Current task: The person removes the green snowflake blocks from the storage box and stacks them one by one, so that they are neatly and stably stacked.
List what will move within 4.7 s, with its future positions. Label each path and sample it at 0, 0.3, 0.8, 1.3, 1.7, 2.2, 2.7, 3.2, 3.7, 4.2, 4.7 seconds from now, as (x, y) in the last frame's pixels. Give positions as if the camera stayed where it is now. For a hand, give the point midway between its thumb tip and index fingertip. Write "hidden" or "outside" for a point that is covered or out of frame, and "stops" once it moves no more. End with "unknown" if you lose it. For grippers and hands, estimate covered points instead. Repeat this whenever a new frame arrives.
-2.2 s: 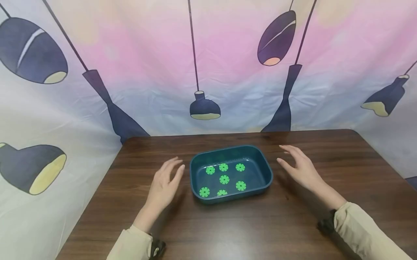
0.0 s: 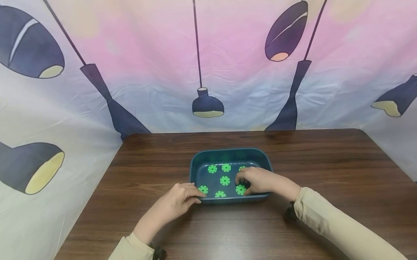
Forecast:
green snowflake block: (240, 190) (241, 190) (242, 190) (241, 190) (238, 190) (238, 177) (270, 158) (293, 158) (297, 166) (292, 177) (290, 180)
left hand: (198, 200) (201, 198) (197, 181) (187, 167) stops
right hand: (235, 192) (236, 192) (236, 192) (235, 193) (232, 193) (230, 180) (263, 160) (288, 160) (290, 168) (285, 179) (284, 181)

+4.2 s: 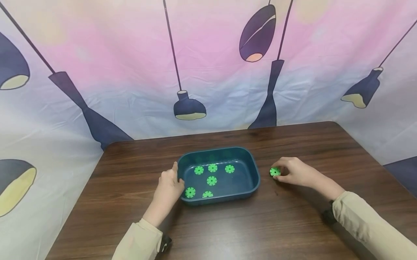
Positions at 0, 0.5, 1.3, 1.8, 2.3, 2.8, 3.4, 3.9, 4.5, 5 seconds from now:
green snowflake block: (212, 181) (212, 181) (212, 181) (212, 181) (212, 181) (212, 181) (213, 182) (213, 182) (213, 179) (226, 165)
right hand: (269, 174) (268, 176) (263, 167) (248, 153) (212, 169) (204, 184) (205, 186) (205, 186) (205, 183) (218, 168)

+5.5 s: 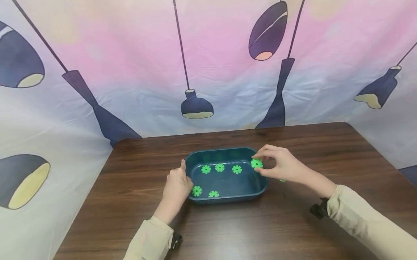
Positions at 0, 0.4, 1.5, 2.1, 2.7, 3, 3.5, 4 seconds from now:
green snowflake block: (257, 164) (278, 167) (281, 175) stops
right hand: (251, 166) (272, 169) (275, 178) (275, 178) (275, 177) (275, 177) (274, 175) (270, 162)

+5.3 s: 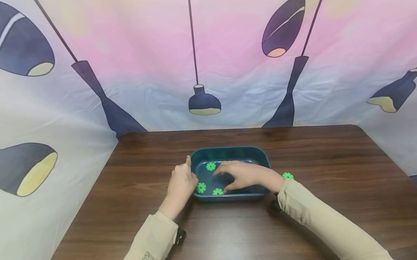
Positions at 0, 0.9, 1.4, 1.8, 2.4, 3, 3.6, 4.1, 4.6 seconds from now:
green snowflake block: (218, 192) (216, 190) (217, 190) (217, 188) (220, 181) (246, 168) (284, 168) (288, 175) (287, 176)
right hand: (213, 186) (211, 194) (210, 193) (210, 192) (213, 184) (241, 171) (280, 171) (282, 177) (283, 178)

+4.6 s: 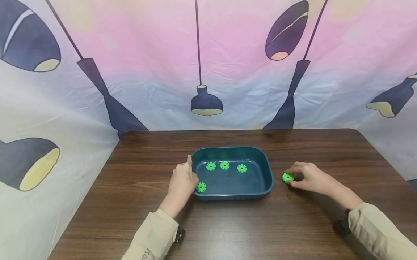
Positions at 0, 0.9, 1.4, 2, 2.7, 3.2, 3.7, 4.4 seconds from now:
right hand: (283, 180) (281, 181) (281, 181) (271, 161) (237, 165) (235, 171) (234, 171) (232, 170)

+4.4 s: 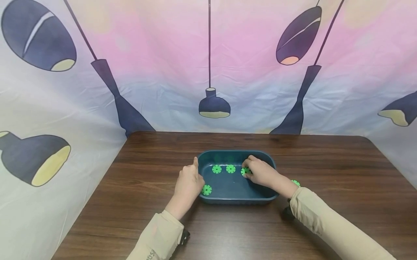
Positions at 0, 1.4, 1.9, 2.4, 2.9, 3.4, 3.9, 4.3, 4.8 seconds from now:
green snowflake block: (246, 171) (260, 168) (290, 172) (296, 178) (296, 183) stops
right hand: (238, 173) (254, 171) (283, 174) (290, 180) (290, 185) stops

